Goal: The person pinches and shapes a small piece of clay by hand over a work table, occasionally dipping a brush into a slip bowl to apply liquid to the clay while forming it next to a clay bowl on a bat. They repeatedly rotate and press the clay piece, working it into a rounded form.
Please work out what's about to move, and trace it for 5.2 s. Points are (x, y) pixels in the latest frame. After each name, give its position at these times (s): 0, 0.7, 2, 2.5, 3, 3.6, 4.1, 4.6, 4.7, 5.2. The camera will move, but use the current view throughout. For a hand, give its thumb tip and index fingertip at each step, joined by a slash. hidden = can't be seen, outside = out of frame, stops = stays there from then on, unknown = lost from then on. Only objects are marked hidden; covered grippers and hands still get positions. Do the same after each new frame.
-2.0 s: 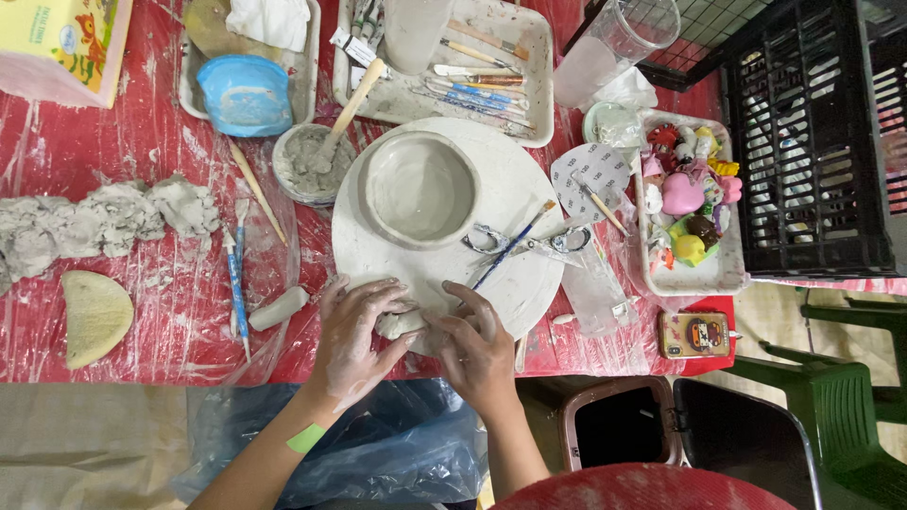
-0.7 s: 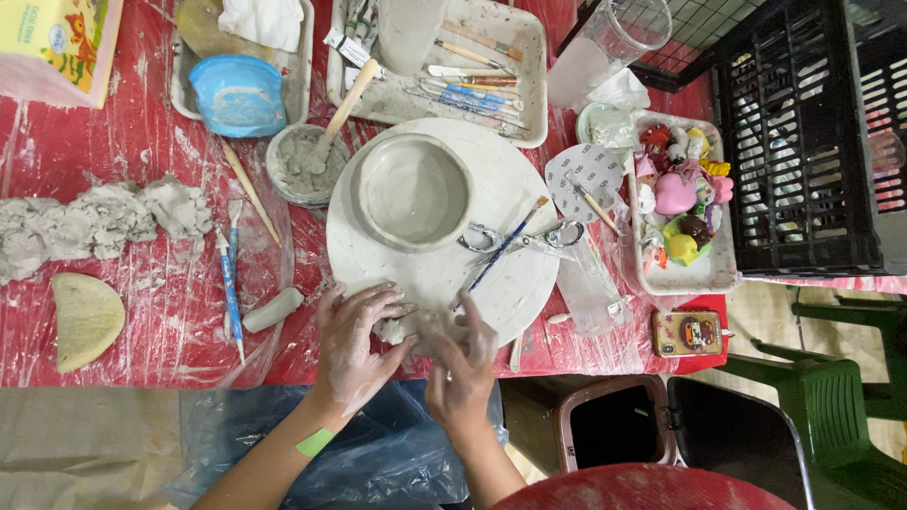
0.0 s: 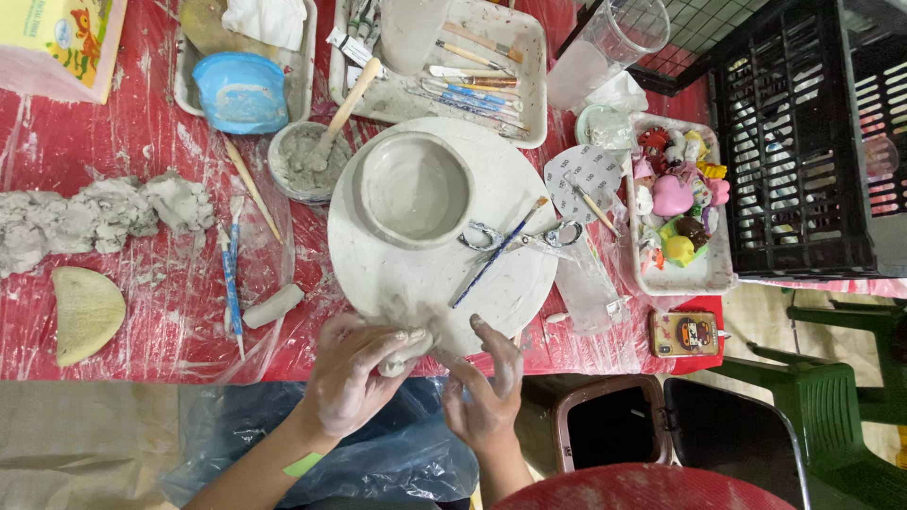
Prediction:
small grey clay piece: (405, 350) (411, 339) (422, 348) (413, 356) (405, 356) (284, 337) (242, 310) (240, 300) (250, 297) (274, 323)
dark blue paintbrush: (499, 252) (499, 252) (499, 252) (499, 252) (499, 252) (499, 252) hidden hidden hidden (393, 282)
left hand: (416, 352)/(399, 334) (405, 356)/(405, 345) (422, 369)/(424, 340) (424, 373)/(425, 344) (415, 373)/(417, 341) (290, 335)/(289, 308) (238, 313)/(241, 282) (234, 313)/(239, 279) (246, 300)/(250, 273) (288, 333)/(278, 305)
right hand: (454, 373)/(446, 354) (442, 375)/(431, 344) (439, 352)/(442, 339) (446, 357)/(456, 345) (439, 374)/(442, 357) (521, 275)/(498, 253) outside (536, 41)/(524, 40) (500, 158)/(469, 177) (424, 270)/(423, 269)

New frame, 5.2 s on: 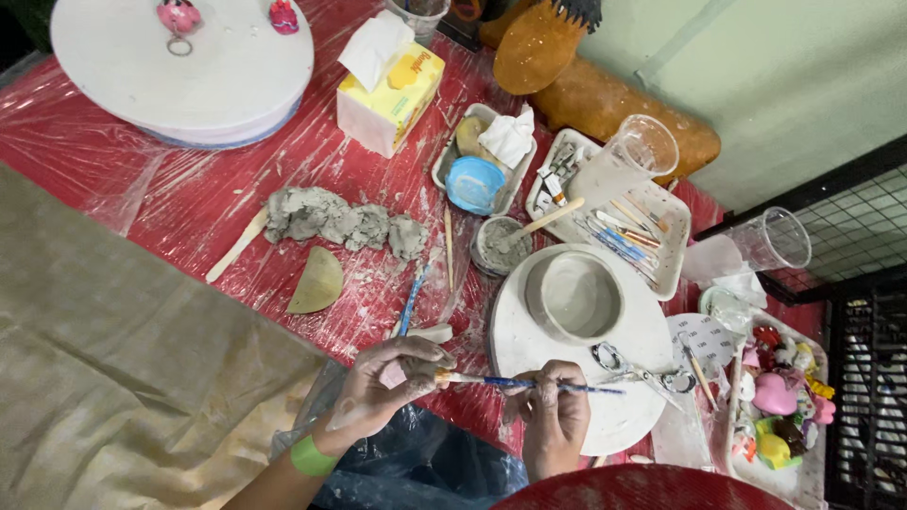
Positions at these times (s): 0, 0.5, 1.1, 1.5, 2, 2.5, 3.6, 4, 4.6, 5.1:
small grey clay piece: (422, 371) (431, 369) (437, 383) (454, 383) (503, 395) (524, 416) (511, 433) (504, 442) (505, 437) (507, 434)
dark blue paintbrush: (530, 382) (541, 399) (545, 391) (539, 434) (620, 455) (617, 472) (580, 444) (581, 457) (579, 458) (573, 453)
left hand: (428, 384)/(433, 359) (434, 389)/(440, 362) (444, 403)/(449, 376) (459, 404)/(464, 379) (503, 410)/(509, 386) (518, 431)/(531, 414) (509, 452)/(518, 420) (509, 468)/(512, 415) (511, 458)/(521, 412) (509, 444)/(524, 419)
right hand: (550, 382)/(546, 380) (563, 392)/(553, 388) (568, 385)/(561, 384) (554, 458)/(557, 440) (621, 474)/(616, 456) (624, 477)/(605, 468) (536, 445)/(560, 436) (538, 454)/(563, 450) (532, 446)/(561, 448) (528, 444)/(555, 440)

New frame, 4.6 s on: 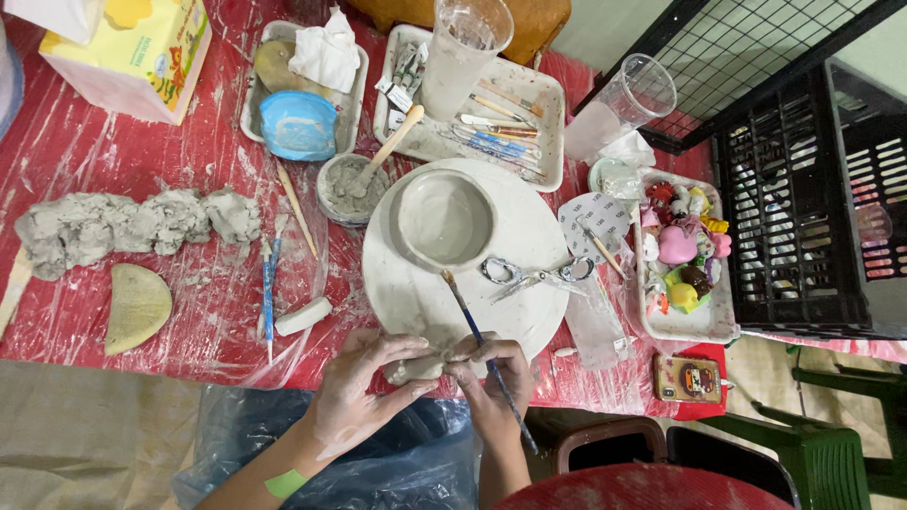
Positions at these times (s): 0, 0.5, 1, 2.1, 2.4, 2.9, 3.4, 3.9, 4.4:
small grey clay piece: (417, 368) (414, 365) (413, 348) (402, 336) (402, 337) (402, 331) (392, 334) (404, 360) (409, 363)
dark blue paintbrush: (489, 361) (481, 359) (462, 382) (435, 367) (438, 367) (453, 370) (427, 373) (472, 336) (480, 342)
left hand: (427, 386)/(420, 340) (418, 374)/(417, 347) (411, 364)/(407, 344) (410, 347)/(398, 319) (408, 348)/(400, 319) (402, 346)/(397, 316) (401, 345)/(391, 310) (410, 369)/(414, 346) (417, 375)/(411, 358)
right hand: (449, 366)/(477, 357) (443, 366)/(469, 352) (423, 376)/(442, 392) (399, 387)/(423, 376) (408, 387)/(431, 369) (415, 385)/(433, 370) (406, 394)/(424, 381) (437, 352)/(464, 339) (444, 363)/(472, 348)

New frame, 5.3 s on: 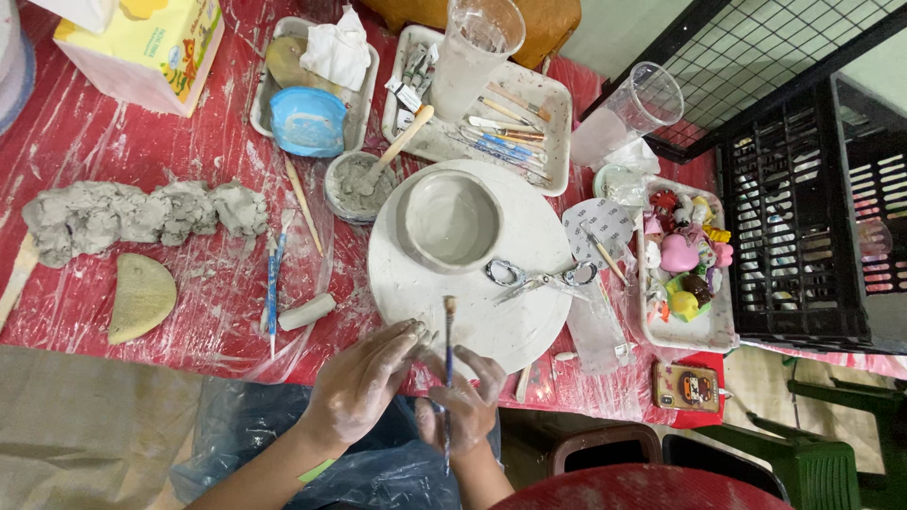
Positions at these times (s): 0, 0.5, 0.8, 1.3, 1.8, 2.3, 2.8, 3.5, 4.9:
small grey clay piece: (419, 340) (421, 338) (419, 338) (410, 341) (434, 351) (445, 347) (446, 341) (435, 334) (434, 340)
dark blue paintbrush: (448, 382) (464, 376) (450, 381) (504, 336) (501, 320) stops
left hand: (408, 355)/(409, 331) (401, 353)/(407, 330) (406, 355)/(407, 326) (423, 355)/(413, 314) (435, 376)/(437, 314) (445, 375)/(451, 309) (442, 369)/(451, 295) (431, 361)/(440, 312) (420, 375)/(426, 337)
right hand: (423, 396)/(438, 385) (437, 389)/(447, 371) (434, 397)/(443, 384) (513, 353)/(508, 326) (456, 370)/(462, 336) (449, 391)/(448, 358) (449, 385)/(452, 365) (443, 365)/(456, 350) (445, 368)/(452, 357)

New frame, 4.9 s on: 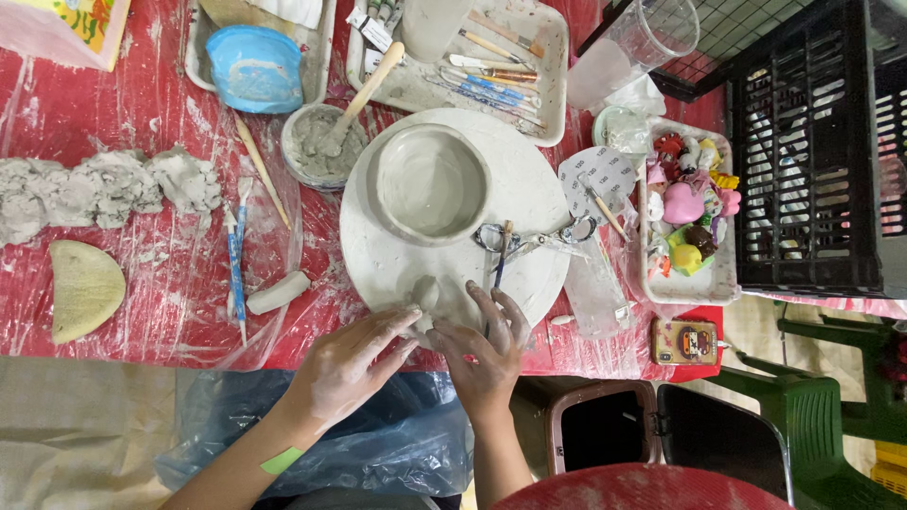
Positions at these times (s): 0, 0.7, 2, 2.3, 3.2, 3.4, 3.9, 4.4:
small grey clay piece: (424, 307) (426, 309) (414, 288) (410, 284) (441, 303) (432, 304) (366, 268) (308, 236)
dark blue paintbrush: (496, 280) (496, 280) (523, 335) (492, 295) (485, 320) (480, 322) (540, 246) outside
left hand: (410, 346)/(414, 307) (417, 338)/(420, 311) (410, 307)/(401, 258) (409, 300)/(409, 254) (419, 328)/(423, 284) (409, 328)/(423, 290) (346, 285)/(371, 255) (293, 252)/(309, 226)
right hand: (438, 335)/(444, 324) (441, 330)/(441, 316) (527, 322)/(525, 301) (456, 303)/(484, 293) (432, 320)/(482, 309) (423, 322)/(478, 310) (544, 256)/(533, 229) outside

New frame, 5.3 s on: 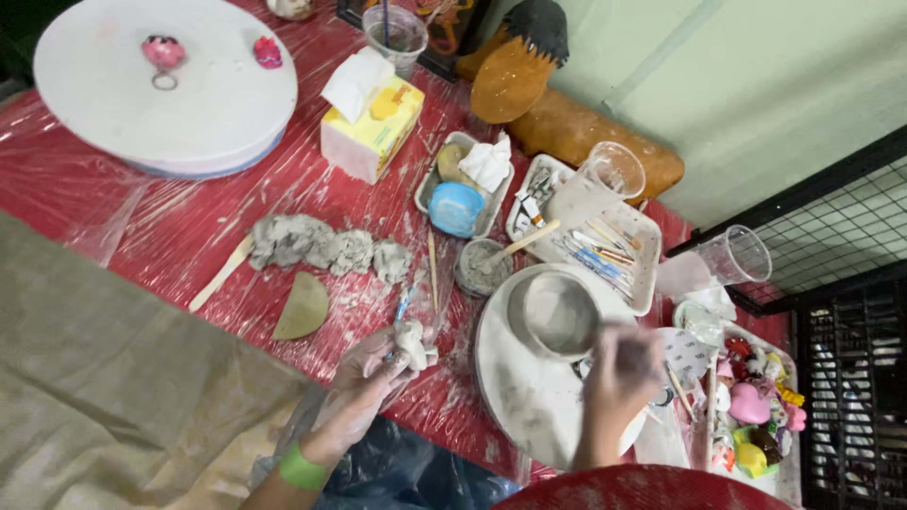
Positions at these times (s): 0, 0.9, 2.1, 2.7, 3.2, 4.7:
small grey clay piece: (411, 344) (427, 373) (445, 405) (443, 407) (444, 400) (452, 417)
dark blue paintbrush: hidden (540, 396) (569, 398) (572, 428) (554, 435) (499, 391)
left hand: (401, 357)/(414, 331) (422, 398)/(423, 356) (437, 414)/(444, 386) (435, 420)/(443, 389) (433, 426)/(440, 384) (447, 431)/(447, 401)
right hand: (604, 328)/(610, 331) (566, 394)/(564, 388) (596, 388)/(591, 378) (603, 412)/(594, 405) (578, 433)/(578, 423) (465, 438)/(497, 403)

